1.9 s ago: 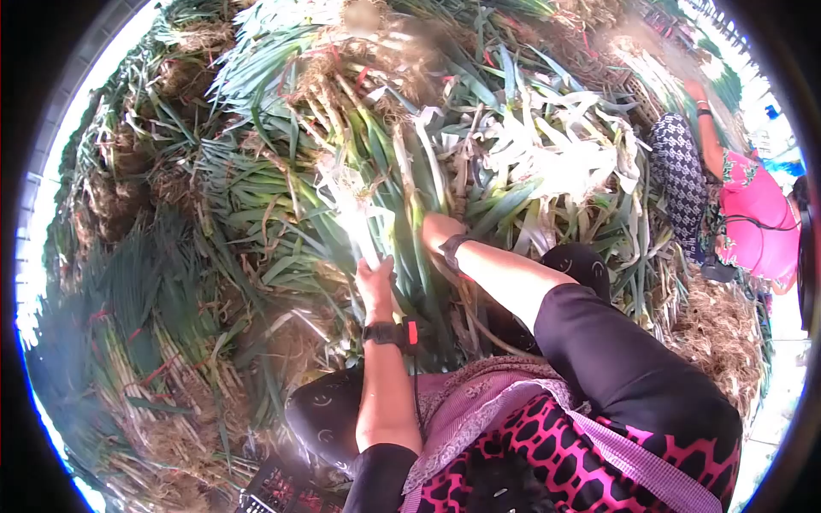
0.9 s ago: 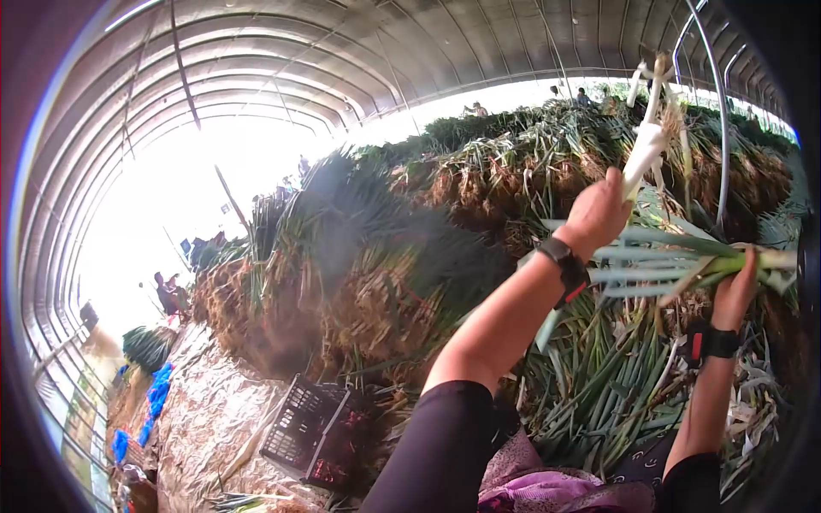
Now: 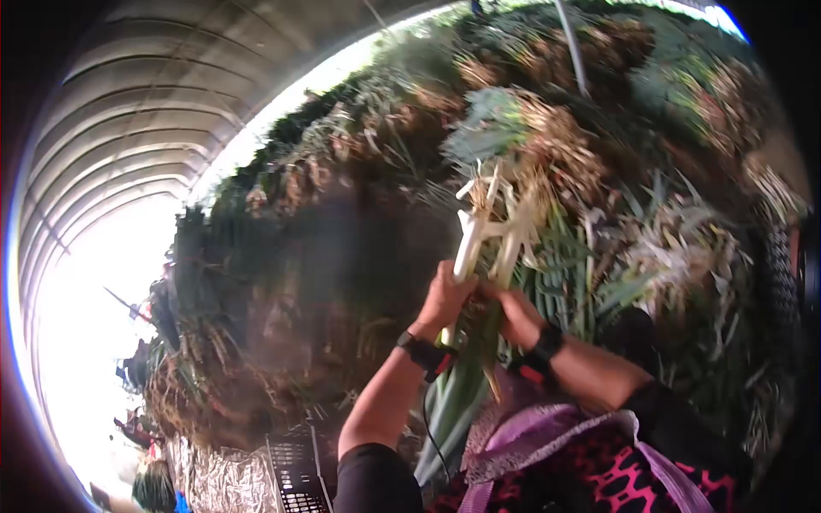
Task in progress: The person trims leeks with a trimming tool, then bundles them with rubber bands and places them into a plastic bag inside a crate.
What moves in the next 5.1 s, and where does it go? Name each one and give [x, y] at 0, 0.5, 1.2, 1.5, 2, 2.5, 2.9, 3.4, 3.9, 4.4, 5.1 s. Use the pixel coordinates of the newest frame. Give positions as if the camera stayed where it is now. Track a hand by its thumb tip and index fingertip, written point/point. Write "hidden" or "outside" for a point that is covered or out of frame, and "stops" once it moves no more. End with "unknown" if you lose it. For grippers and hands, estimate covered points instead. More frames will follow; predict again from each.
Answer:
small bunch of leeks: [477, 289] [479, 320] [472, 302] [460, 311] [475, 344] [471, 367] [478, 345] [508, 352] [522, 357] [507, 345] [416, 296]
peeled white leek skin: hidden hidden hidden hidden [551, 278] [653, 197] [633, 189] [680, 247] hidden hidden hidden
left hand: [474, 277]/[460, 269] [449, 260]/[442, 257] [488, 323]/[477, 296] [472, 334]/[472, 308] [488, 371]/[496, 356] [477, 390]/[481, 376] [485, 362]/[490, 347] [514, 357]/[519, 356] [524, 366]/[533, 358] [511, 351]/[523, 338] [426, 313]/[426, 296]
right hand: [488, 284]/[478, 284] [475, 306]/[469, 308] [479, 320]/[487, 317] [496, 278]/[521, 222] [524, 293]/[524, 284] [633, 232]/[641, 238] [648, 220]/[654, 219] [542, 270]/[556, 237] [639, 223]/[640, 225] [525, 349]/[511, 335] [582, 254]/[580, 199]

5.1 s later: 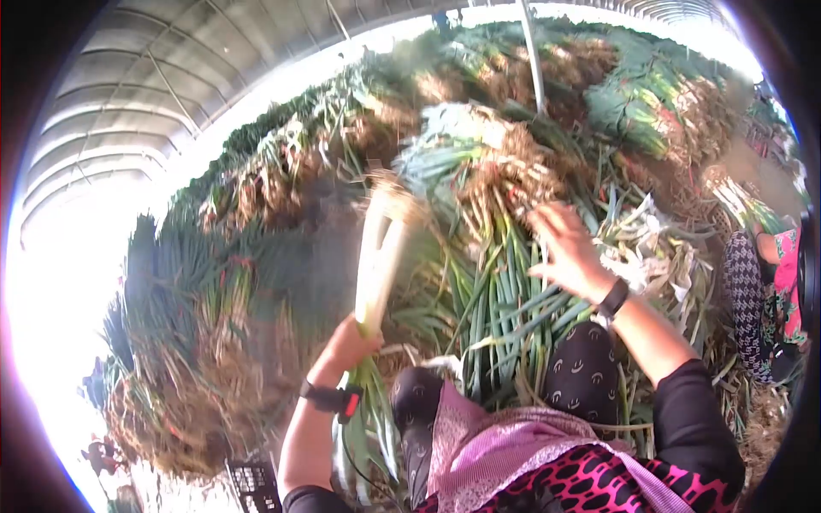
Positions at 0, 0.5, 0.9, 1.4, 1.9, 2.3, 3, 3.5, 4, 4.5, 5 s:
small bunch of leeks: [368, 321] [372, 324] [413, 387] outside hidden hidden hidden hidden hidden hidden hidden
thin leek: [546, 267] [546, 267] [546, 267] [546, 267] [546, 267] [546, 267] [546, 267] [546, 267] [546, 272] [526, 242] [516, 207]
left hand: [379, 338]/[378, 320] [395, 333]/[400, 327] [420, 377]/[421, 368] outside unknown
right hand: [541, 273]/[539, 218] [468, 384]/[462, 363] [427, 412]/[427, 416] [362, 506]/[347, 495] [382, 433]/[383, 431] [374, 395]/[376, 393] [404, 385]/[412, 385] [505, 292]/[506, 293] [545, 278]/[547, 280] [522, 244]/[529, 248] [525, 188]/[505, 200]

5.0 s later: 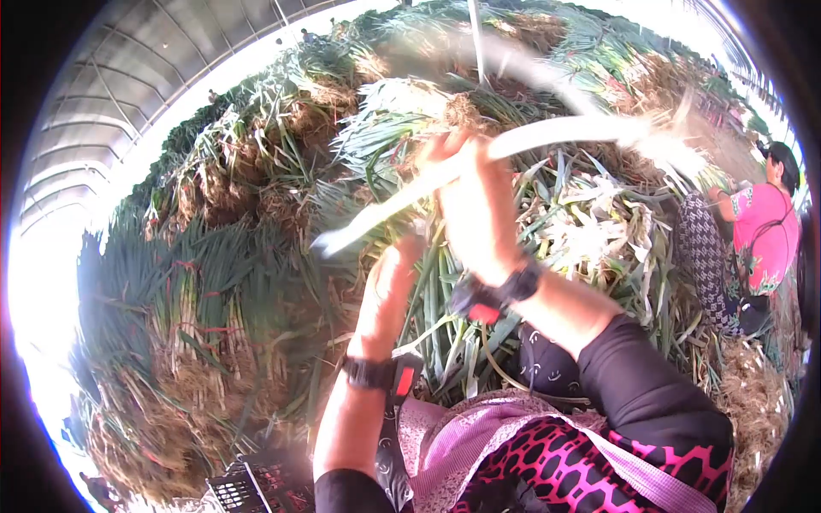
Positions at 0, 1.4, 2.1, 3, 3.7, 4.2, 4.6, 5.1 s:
thin leek: [468, 160] outside outside hidden hidden hidden hidden hidden
metal trimming tool with hose: hidden hidden hidden hidden [477, 249] [508, 217] [519, 195] [511, 178]
left hand: [385, 257]/[402, 248] outside outside [439, 304]/[464, 310] [490, 279]/[483, 265] [502, 263]/[501, 254] [495, 244]/[497, 243] [486, 235]/[479, 230]
right hand: [477, 142]/[453, 157] [379, 489]/[380, 493] [452, 366]/[460, 342] [472, 382]/[467, 350] [474, 256]/[473, 248] [496, 229]/[512, 206] [517, 200]/[510, 200] [514, 193]/[500, 188]

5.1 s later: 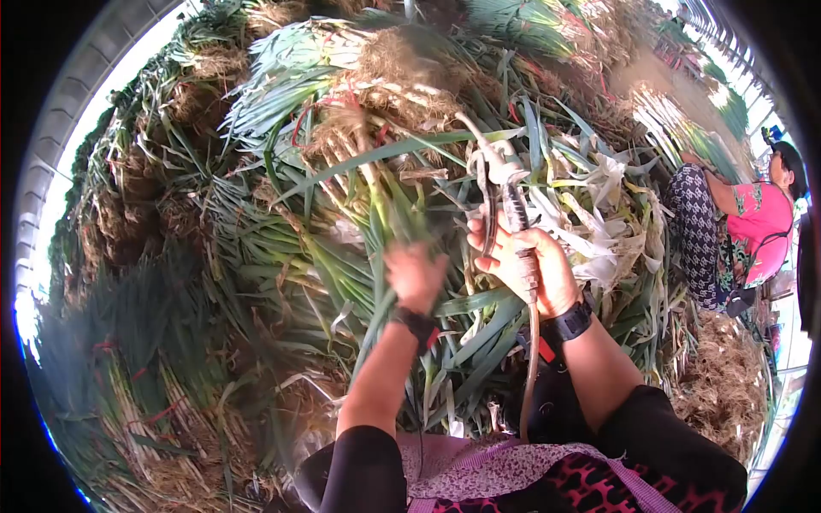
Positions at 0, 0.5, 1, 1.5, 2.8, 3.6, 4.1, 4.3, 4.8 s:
metal trimming tool with hose: [511, 199] [532, 207] [550, 257] [484, 410] [464, 367] [427, 283] [437, 303] [432, 300] [444, 311]
long leek with dark leaves: [382, 208] [379, 220] [344, 300] [278, 380] [415, 301] [424, 313] [422, 321] [417, 324] [284, 400]
left hand: [452, 260]/[437, 246] [392, 238]/[379, 239] [372, 325]/[365, 314] [299, 394]/[307, 376] [430, 318]/[413, 301] [431, 329]/[421, 313] [430, 336]/[425, 325] [428, 340]/[426, 330] [303, 385]/[306, 379]
right hand: [519, 233]/[489, 217] [542, 248]/[511, 219] [553, 292]/[547, 300] [489, 427]/[486, 429] [473, 402]/[482, 384] [426, 305]/[446, 302] [441, 327]/[460, 318] [436, 327]/[456, 319] [449, 341]/[448, 338]

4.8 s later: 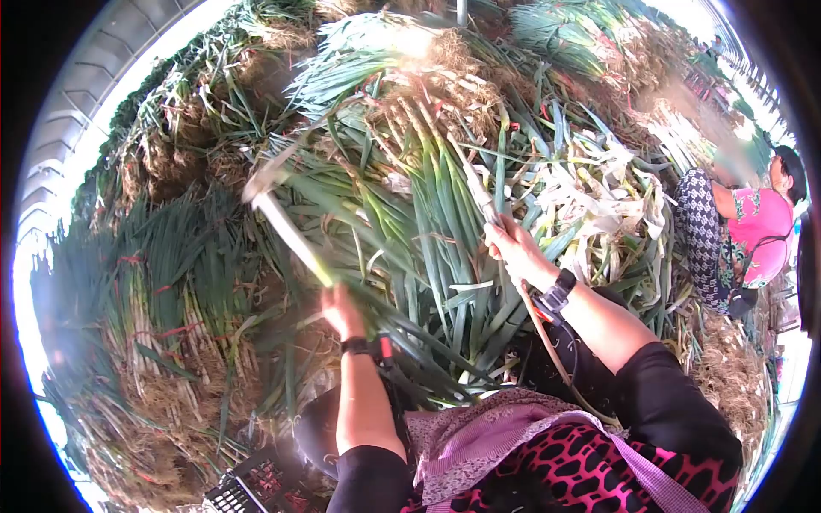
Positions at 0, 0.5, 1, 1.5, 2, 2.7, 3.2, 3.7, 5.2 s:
metal trimming tool with hose: [485, 205] [465, 202] [479, 187] [492, 186] [541, 168] [529, 300] [501, 324] [496, 312] [480, 269]
long leek with dark leaves: [328, 282] [374, 322] stops
leek with broad leaves: [366, 199] [366, 199] [361, 186] [354, 192] [201, 128] [458, 253] [444, 267] [448, 252] [457, 255]
left hand: [343, 286]/[346, 283] [371, 252]/[364, 250] [383, 201]/[365, 202] [370, 201]/[361, 199] [215, 134]/[223, 123] [461, 265]/[462, 259] [443, 270]/[446, 269] [444, 258]/[441, 250] [464, 268]/[476, 273]
right hand: [487, 227]/[484, 232] [468, 219]/[468, 227] [484, 215]/[478, 208] [494, 212]/[491, 203] [544, 192]/[537, 193] [538, 333]/[542, 320] [512, 352]/[526, 341] [500, 339]/[512, 320] [484, 285]/[500, 281]

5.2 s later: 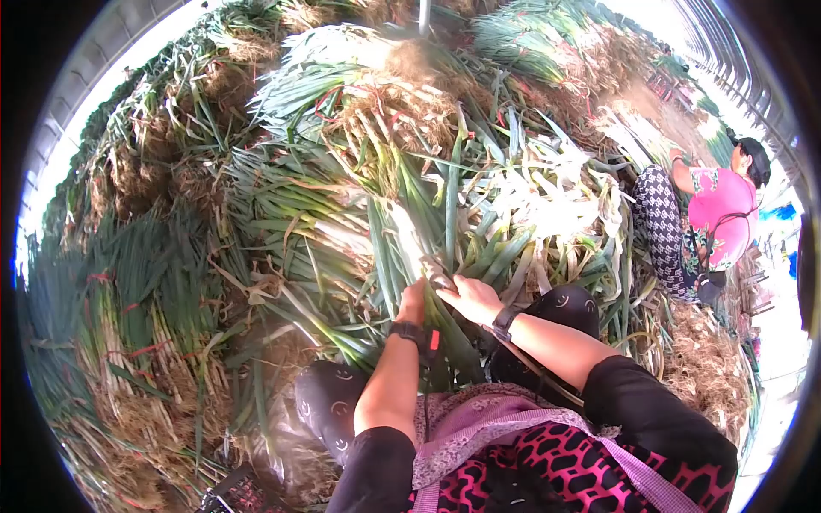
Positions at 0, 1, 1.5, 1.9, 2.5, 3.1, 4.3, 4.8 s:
leek with broad leaves: [414, 263] [387, 233] [267, 331] [276, 431] outside outside hidden hidden
left hand: [422, 275]/[434, 280] [386, 274]/[378, 257] [278, 360]/[273, 347] [283, 431]/[280, 424] [250, 496]/[249, 494] outside outside [292, 360]/[274, 344]
right hand: [440, 290]/[457, 285] [473, 140]/[472, 119] [379, 214]/[366, 188] [418, 233]/[412, 220] [346, 473]/[325, 455] outside [382, 331]/[378, 324] [346, 339]/[347, 334]

